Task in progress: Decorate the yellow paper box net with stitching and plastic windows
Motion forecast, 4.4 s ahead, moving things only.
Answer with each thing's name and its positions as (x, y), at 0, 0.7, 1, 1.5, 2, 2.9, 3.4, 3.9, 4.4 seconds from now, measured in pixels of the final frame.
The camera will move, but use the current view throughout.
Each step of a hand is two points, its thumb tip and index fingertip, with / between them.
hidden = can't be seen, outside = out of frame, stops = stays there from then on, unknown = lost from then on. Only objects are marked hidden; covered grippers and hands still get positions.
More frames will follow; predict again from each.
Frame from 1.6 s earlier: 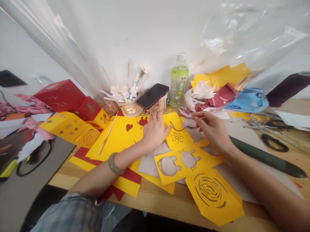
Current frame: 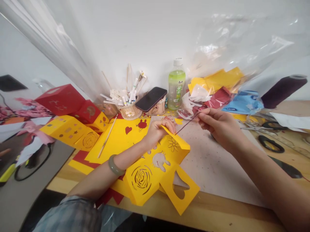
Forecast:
yellow paper box net with cutouts: (163, 164) (161, 169) (159, 166) (167, 156) (175, 162) (198, 195) (186, 157) (177, 140) (175, 142)
dark purple thread: (186, 124) (192, 122) (191, 124) (200, 120) (203, 121) (200, 125) (199, 125) (186, 137) (177, 145)
left hand: (175, 131)/(172, 135) (171, 133)/(173, 131) (173, 133)/(173, 135) (174, 133)/(180, 137) (169, 137)/(183, 141) (200, 153)/(196, 134) (180, 146)/(183, 155) (170, 155)/(176, 153) (167, 147)/(172, 140)
right hand: (197, 114)/(198, 118) (205, 110)/(206, 113) (206, 110)/(206, 112) (219, 106)/(221, 103) (225, 101)/(229, 100) (209, 105)/(213, 106) (220, 99)/(222, 100) (204, 126)/(197, 121) (184, 147)/(180, 149)

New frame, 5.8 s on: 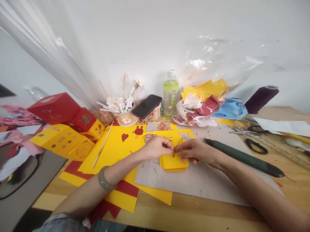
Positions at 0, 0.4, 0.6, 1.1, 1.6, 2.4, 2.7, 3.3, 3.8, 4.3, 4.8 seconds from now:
yellow paper box net with cutouts: (172, 147) (172, 147) (172, 147) (173, 147) (172, 146) (172, 146) (172, 146) (172, 146) (170, 142) (172, 146) (180, 167)
dark purple thread: (173, 153) (173, 152) (174, 153) (174, 151) (178, 148) (180, 142) (179, 143) (176, 144) (177, 143) (178, 141) (178, 139)
left hand: (172, 152)/(173, 152) (170, 151)/(172, 152) (174, 153)/(173, 152) (171, 151)/(171, 150) (171, 151)/(170, 150) (170, 151)/(169, 150) (170, 152)/(170, 151) (166, 156)/(170, 151) (158, 160)/(177, 152) (169, 138)/(171, 143) (175, 139)/(174, 144)
right hand: (179, 155)/(172, 155) (176, 153)/(175, 156) (175, 154)/(177, 156) (178, 154)/(178, 154) (185, 145)/(183, 144) (189, 136)/(178, 131) (187, 140)/(175, 131) (187, 128)/(184, 130) (187, 155)/(176, 152) (190, 134)/(188, 131) (182, 141)/(180, 141)

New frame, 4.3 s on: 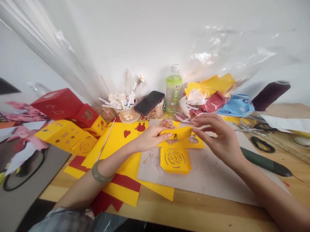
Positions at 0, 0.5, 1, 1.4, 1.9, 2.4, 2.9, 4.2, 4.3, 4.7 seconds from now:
yellow paper box net with cutouts: (175, 142) (183, 164) (181, 164) stops
left hand: (172, 135)/(174, 140) (179, 136)/(177, 141) (175, 135)/(172, 120) (177, 138)/(180, 134) (179, 137)/(179, 138) (179, 136)/(179, 138) (177, 136)/(176, 137) (179, 134)/(179, 139) (178, 134)/(179, 139) (178, 134)/(178, 135)
right hand: (194, 130)/(192, 127) (186, 138)/(184, 138) (187, 134)/(186, 134) (186, 134)/(187, 133) (192, 132)/(190, 126) (192, 138)/(181, 134) (191, 135)/(185, 134) (187, 147)/(177, 130) (187, 146)/(177, 129) (186, 137)/(185, 143)

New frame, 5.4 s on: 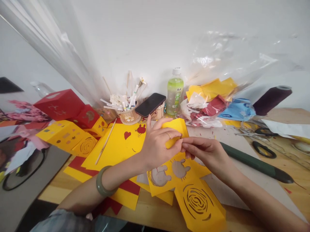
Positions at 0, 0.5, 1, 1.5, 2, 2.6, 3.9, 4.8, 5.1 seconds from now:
dark purple thread: (182, 137) (179, 141) (179, 140) (182, 138) (181, 138) (181, 139) (179, 136) (182, 140) (182, 145)
right hand: (182, 146)/(177, 145) (178, 147)/(172, 148) (181, 143)/(176, 145) (185, 140)/(182, 143) (182, 143)/(181, 144) (181, 141)/(180, 142) (187, 141)/(184, 139) (184, 141)/(179, 124) (181, 140)/(177, 131)

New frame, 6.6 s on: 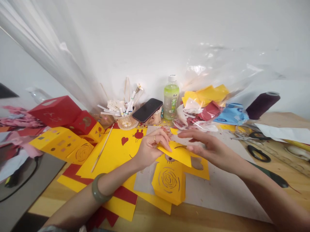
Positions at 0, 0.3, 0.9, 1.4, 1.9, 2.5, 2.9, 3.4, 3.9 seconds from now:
yellow paper box net with cutouts: (174, 162) (171, 160) (171, 165) (169, 165) (188, 165) (190, 168) (191, 171) stops
dark purple thread: (180, 146) (179, 141) (186, 141) (188, 142) (201, 144) (194, 142) (196, 142) (198, 139) (199, 132)
left hand: (172, 148)/(170, 154) (171, 147)/(169, 150) (168, 150)/(170, 155) (166, 147)/(164, 152) (169, 161)/(184, 161) (197, 152)/(202, 146) (198, 144)/(199, 142) (201, 134)/(201, 133) (190, 128)/(188, 128)
right hand: (184, 147)/(177, 140) (185, 137)/(187, 143) (199, 126)/(196, 127) (204, 133)/(202, 133) (204, 138)/(200, 139) (199, 135)/(198, 143) (212, 136)/(200, 134) (206, 148)/(201, 148) (210, 144)/(205, 145)

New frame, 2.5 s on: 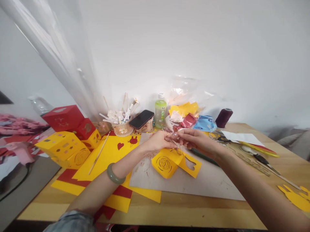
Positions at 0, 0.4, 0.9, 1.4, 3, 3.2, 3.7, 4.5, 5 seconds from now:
yellow paper box net with cutouts: (173, 160) (174, 161) (175, 160) (174, 159) (178, 163) (177, 173) (171, 177) (172, 174) (172, 173)
dark purple thread: (176, 142) (178, 142) (179, 139) (179, 134) (183, 134) (183, 130) (181, 134) (185, 139) (185, 139)
left hand: (178, 148)/(181, 143) (178, 142)/(179, 140) (179, 134)/(179, 134) (172, 130)/(172, 130) (179, 142)/(182, 147) (169, 128)/(183, 136) (178, 145)/(180, 146) (155, 144)/(156, 142) (152, 157)/(154, 150)
right hand: (178, 134)/(179, 141) (186, 134)/(180, 135) (183, 143)/(181, 145) (185, 140)/(183, 143) (187, 117)/(184, 114) (191, 113)/(190, 112) (197, 115)/(195, 116) (205, 140)/(206, 141) (196, 171)/(194, 166)

